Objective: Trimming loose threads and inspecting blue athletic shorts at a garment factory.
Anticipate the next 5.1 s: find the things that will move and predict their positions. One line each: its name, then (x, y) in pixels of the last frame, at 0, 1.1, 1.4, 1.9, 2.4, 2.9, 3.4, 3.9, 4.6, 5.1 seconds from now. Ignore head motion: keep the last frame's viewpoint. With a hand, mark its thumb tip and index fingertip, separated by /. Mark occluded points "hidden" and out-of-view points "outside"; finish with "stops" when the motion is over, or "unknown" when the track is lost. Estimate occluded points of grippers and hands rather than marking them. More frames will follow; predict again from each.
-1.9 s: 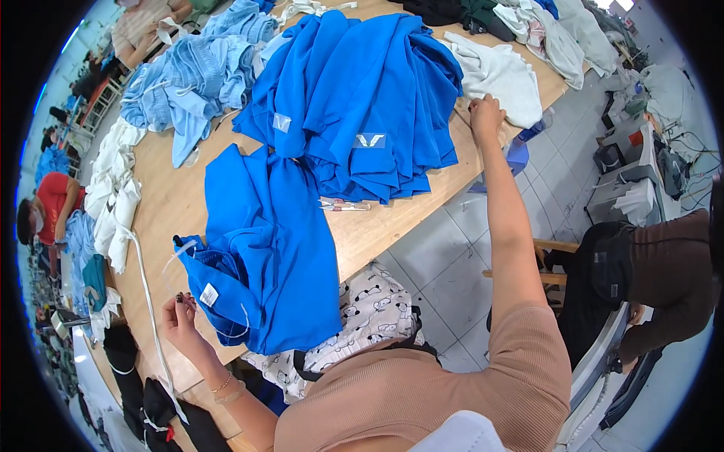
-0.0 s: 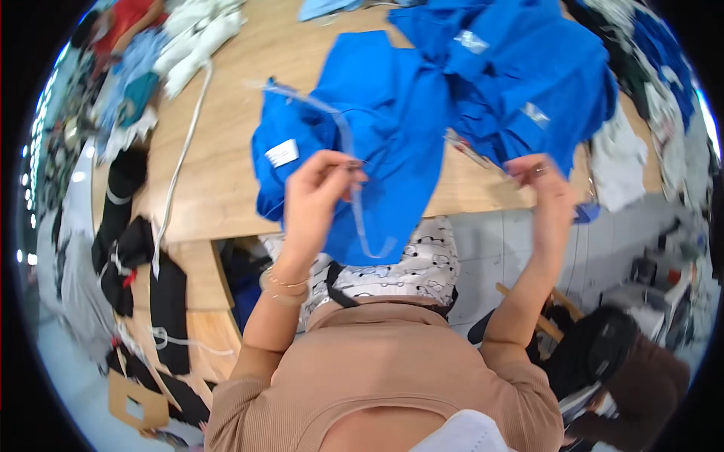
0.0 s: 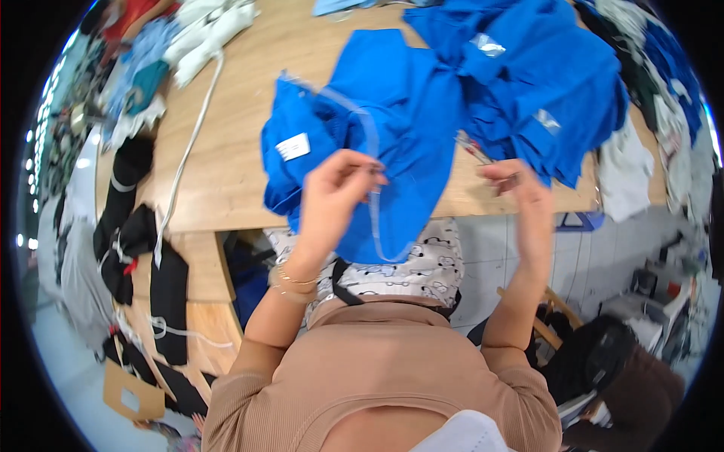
blue athletic shorts: (368, 136) (359, 153) (354, 150) (341, 160) (342, 144) (356, 153) (357, 152) (382, 150) (361, 122) (354, 150)
thin white fabric strip: (373, 153) (454, 109) (428, 112) (356, 103) (329, 39) (385, 61) (405, 72) (429, 89) (322, 152) (359, 196)
left hand: (360, 171)/(371, 168) (287, 103)/(287, 92) (299, 156)/(294, 139) (292, 162)/(275, 141) (349, 161)/(326, 79) (359, 189)/(349, 105) (368, 192)/(385, 157) (405, 185)/(348, 88) (357, 140)/(344, 127) (358, 176)/(343, 150)
right hand: (520, 174)/(505, 163) (455, 129)/(445, 144) (399, 138)/(397, 126) (336, 133)/(331, 126) (323, 64)/(319, 78) (373, 147)/(351, 121) (368, 159)/(361, 144) (445, 88)/(446, 92) (336, 236)/(334, 224) (375, 148)/(358, 140)

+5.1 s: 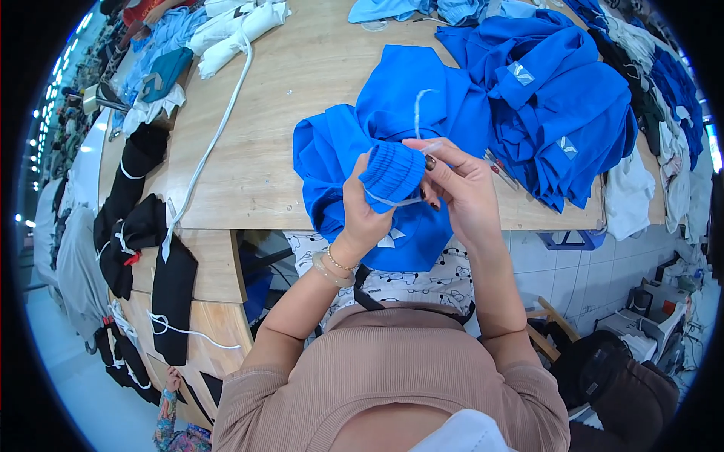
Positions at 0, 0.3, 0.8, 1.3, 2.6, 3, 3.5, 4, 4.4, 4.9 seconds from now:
blue athletic shorts: (396, 158) (398, 153) (397, 155) (395, 144) (392, 137) (389, 136) (389, 150) stops
thin white fabric strip: (407, 202) (407, 217) (340, 128) (359, 203) (447, 127) (429, 140) (409, 184) (407, 182) (408, 174) (412, 157)
left hand: (407, 184)/(396, 157) (424, 201)/(408, 164) (407, 166)/(395, 146) (391, 158)/(361, 119) (423, 213)/(408, 179) (401, 199)/(393, 187) (364, 197)/(349, 199) (381, 191)/(371, 189) (390, 190)/(372, 191) (374, 172)/(378, 154)
right hand: (429, 159)/(413, 150) (438, 126)/(430, 121) (441, 150)/(462, 113) (375, 211)/(357, 197) (417, 139)/(400, 146) (403, 148)/(391, 155) (416, 157)/(405, 163) (419, 184)/(419, 179) (424, 175)/(419, 166) (415, 146)/(419, 139)

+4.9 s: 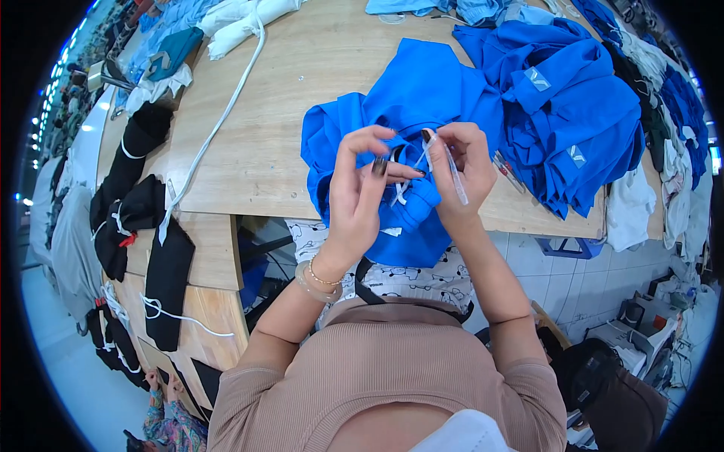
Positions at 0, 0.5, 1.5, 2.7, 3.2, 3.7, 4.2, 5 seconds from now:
blue athletic shorts: (405, 141) (400, 127) (406, 148) (408, 143) (405, 150) stops
thin white fabric strip: (428, 153) (426, 154) (410, 215) (422, 181) (391, 205) (402, 211) (413, 212) (416, 207)
left hand: (388, 165)/(393, 147) (393, 144)/(406, 150) (382, 190)/(386, 200) (392, 184)/(395, 184) (383, 166)/(389, 166) (379, 178)/(390, 165) (401, 215)/(403, 207) (400, 216)/(400, 209)
right hand: (429, 141)/(435, 135) (415, 143)/(420, 141) (496, 160)/(491, 183) (422, 181)/(421, 182) (402, 208)/(403, 213) (410, 210)/(403, 214) (420, 208)/(417, 206) (419, 210)/(423, 201)

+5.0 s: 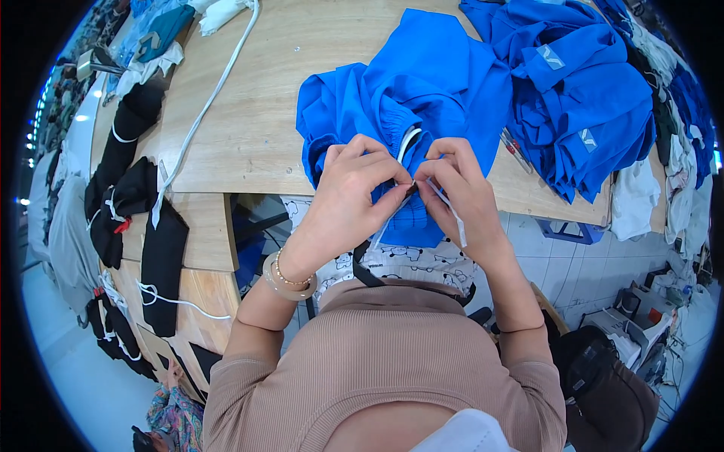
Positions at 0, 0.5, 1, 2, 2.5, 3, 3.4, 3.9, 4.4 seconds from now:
blue athletic shorts: (409, 124) (405, 126) (401, 126) (384, 130) (388, 136) (415, 131) (415, 124) (390, 131) (405, 123)
thin white fabric strip: (421, 184) (417, 182) (407, 197) hidden hidden hidden hidden hidden (283, 260)
left hand: (403, 193)/(403, 185) (405, 183)/(410, 176) (383, 200)/(384, 198) (261, 131)/(256, 128) (319, 157)/(309, 155) (382, 135)/(394, 79) (345, 129)/(393, 35) (255, 103)/(311, 32) (297, 91)/(322, 37)
right hand: (423, 187)/(428, 178) (423, 182)/(430, 177) (428, 193)/(434, 184) (383, 145)/(395, 145) (452, 77)/(442, 72) (480, 40)/(459, 37) (491, 45)/(484, 19) (450, 79)/(447, 65) (503, 38)/(500, 23)

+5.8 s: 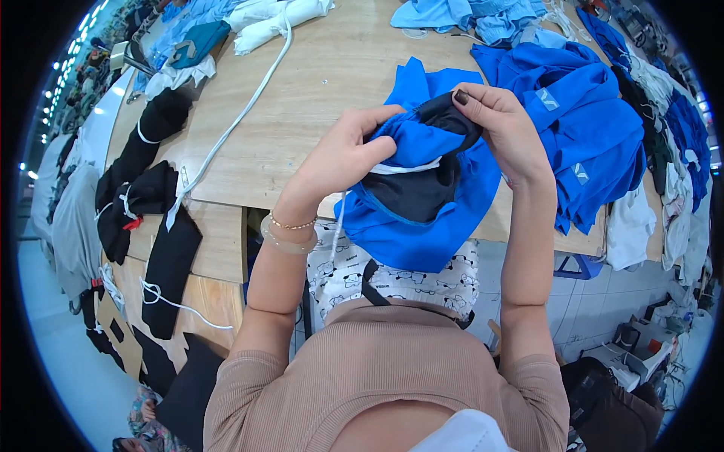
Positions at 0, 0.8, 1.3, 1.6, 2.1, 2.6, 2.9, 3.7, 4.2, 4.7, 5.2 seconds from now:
blue athletic shorts: (421, 175) (418, 166) (434, 162) (431, 159) (424, 161) (413, 177) (412, 179) (414, 175) (423, 165) (418, 163) (414, 163)
thin white fabric strip: (338, 226) (355, 222) (361, 220) (332, 232) (311, 200) (337, 228) (337, 229) (341, 227) (329, 209) (332, 218) (335, 217)
red thread snips: (514, 185) (514, 185) (514, 185) (514, 185) (514, 185) (514, 185) (514, 185) (514, 185) (514, 185) (511, 183) (491, 173)
left hand: (389, 141)/(412, 133) (406, 124)/(409, 109) (399, 136)/(427, 121) (413, 169)/(422, 95) (389, 150)/(391, 117) (388, 181)/(398, 146) (383, 180)/(400, 140) (379, 173)/(399, 132) (363, 154)/(382, 113) (364, 163)/(390, 119) (365, 161)/(394, 118)
right hand: (454, 98)/(441, 104) (467, 134)/(464, 123) (466, 120)/(445, 81) (467, 128)/(462, 94) (495, 111)/(493, 78) (454, 146)/(458, 144) (455, 144)/(459, 145) (461, 136)/(461, 135) (520, 115)/(518, 108) (513, 186)/(521, 184) (495, 175)/(490, 168)

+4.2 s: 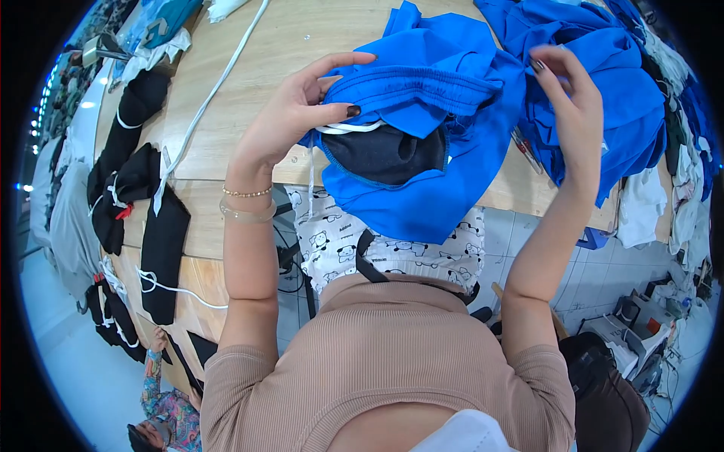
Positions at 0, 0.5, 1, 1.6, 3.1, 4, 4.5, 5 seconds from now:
blue athletic shorts: (421, 124) (415, 122) (410, 122) (410, 114) (409, 112) (411, 109) stops
thin white fabric strip: (311, 181) (313, 193) (316, 192) (322, 185) (317, 192) (326, 186) (331, 187) (334, 186)
red thread snips: (526, 151) (520, 144) (502, 135) (411, 152) stops
left hand: (347, 114)/(370, 64) (348, 124)/(379, 71) (348, 123)/(384, 69) (361, 131)/(393, 71) (363, 136)/(392, 74) (359, 123)/(395, 72) (365, 122)/(403, 67) (372, 122)/(405, 66)
right hand: (539, 70)/(536, 62) (523, 148)/(531, 146) (509, 139)/(503, 129) (409, 166)/(406, 154) (400, 165)/(395, 167) (423, 142)/(402, 169) (419, 137)/(403, 172) (421, 141)/(405, 175)

